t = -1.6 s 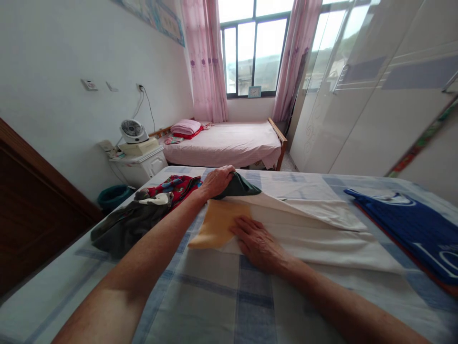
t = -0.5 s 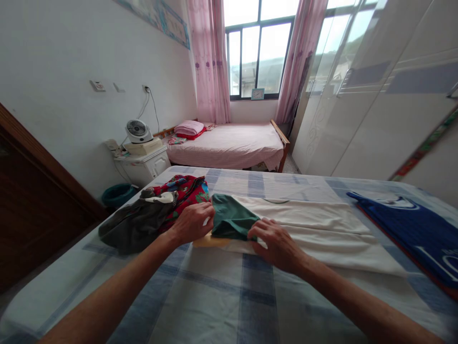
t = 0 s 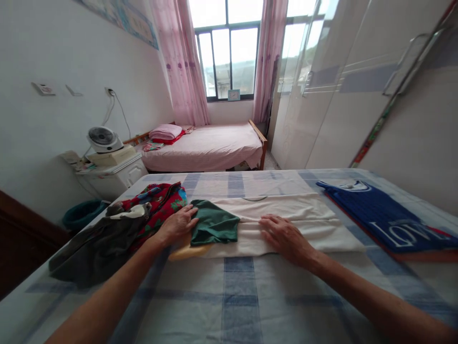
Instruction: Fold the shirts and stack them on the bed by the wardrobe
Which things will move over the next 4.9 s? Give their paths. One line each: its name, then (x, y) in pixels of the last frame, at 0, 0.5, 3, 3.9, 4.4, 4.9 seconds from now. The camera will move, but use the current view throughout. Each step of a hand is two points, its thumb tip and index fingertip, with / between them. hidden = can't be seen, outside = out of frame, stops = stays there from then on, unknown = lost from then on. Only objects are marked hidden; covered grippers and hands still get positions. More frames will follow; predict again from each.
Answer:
white shirt with green and yellow sleeves: (266, 225) (266, 225) (296, 221) (305, 225) (298, 226) (298, 222)
left hand: (202, 219)/(204, 211) (199, 231)/(206, 234) (276, 180)/(274, 181) (297, 246)/(295, 223) (272, 218)/(270, 207) (282, 224)/(278, 212)
right hand: (265, 230)/(258, 223) (332, 220)/(328, 220) (318, 202)/(297, 200) (338, 207)/(333, 191) (299, 223)/(298, 211) (306, 219)/(300, 213)

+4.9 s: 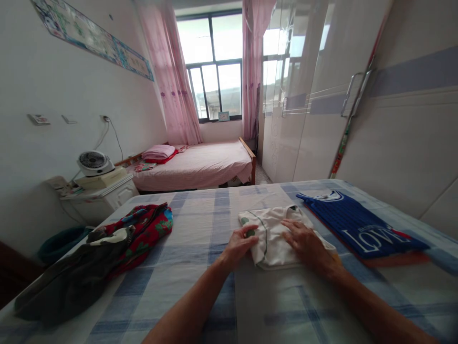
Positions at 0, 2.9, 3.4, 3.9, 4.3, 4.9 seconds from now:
white shirt with green and yellow sleeves: (278, 235) (356, 233) stops
left hand: (261, 239)/(259, 227) (244, 276)/(254, 271) (245, 277)/(255, 270) (250, 276)/(253, 275) (206, 244)/(212, 234) (125, 242)/(107, 238)
right hand: (284, 231)/(280, 226) (412, 219)/(429, 208) unknown

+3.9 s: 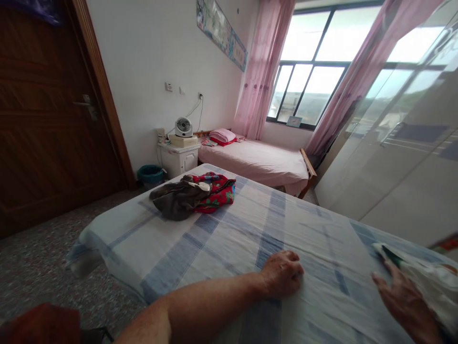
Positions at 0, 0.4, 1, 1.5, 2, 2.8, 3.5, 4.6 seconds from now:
dark gray T-shirt: (176, 198) (176, 198) (175, 199) (185, 196) (312, 249) (311, 248) (301, 236) (451, 206)
left hand: (298, 279)/(301, 281) (266, 229)/(272, 224) (209, 193)/(200, 185) (220, 189)/(222, 185) (288, 249)/(292, 237) (269, 234)/(272, 230) (256, 201)/(256, 199) (255, 152)/(254, 154)
right hand: (367, 269)/(375, 256) (345, 268)/(346, 262) (345, 270)/(342, 262) (345, 270)/(341, 261) (347, 269)/(340, 264) (341, 265)/(337, 256) (347, 269)/(344, 258) outside

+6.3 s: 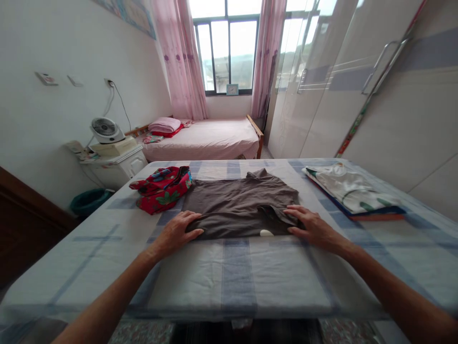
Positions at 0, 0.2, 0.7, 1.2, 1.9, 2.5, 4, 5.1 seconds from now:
dark gray T-shirt: (240, 205) (240, 207) (244, 217) (243, 203) (245, 202) (243, 209) stops
left hand: (203, 228)/(204, 216) (203, 224)/(204, 212) (188, 233)/(189, 230) (190, 210)/(184, 200) (180, 215)/(184, 202) (187, 212)/(194, 206) (206, 204)/(206, 197) (267, 205)/(268, 206)
right hand: (291, 226)/(284, 214) (294, 214)/(288, 215) (320, 223)/(315, 226) (306, 209)/(306, 213) (314, 207)/(313, 204) (307, 207)/(304, 205) (275, 200)/(273, 192) (273, 199)/(271, 200)

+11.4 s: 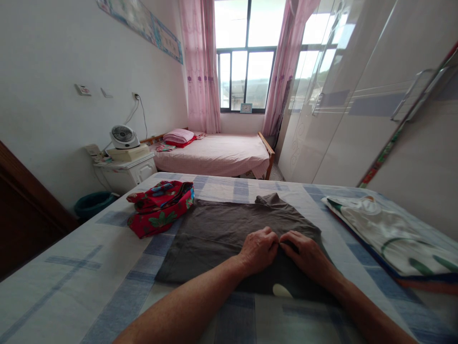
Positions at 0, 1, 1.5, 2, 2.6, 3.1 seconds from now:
left hand: (277, 245)/(276, 246) (277, 244)/(276, 246) (277, 244)/(276, 245) (276, 242)/(278, 241) (273, 261)/(279, 246) (204, 209)/(212, 203)
right hand: (283, 244)/(281, 246) (283, 244)/(280, 246) (283, 245)/(280, 245) (285, 241)/(283, 242) (300, 261)/(296, 241) (289, 210)/(287, 202)

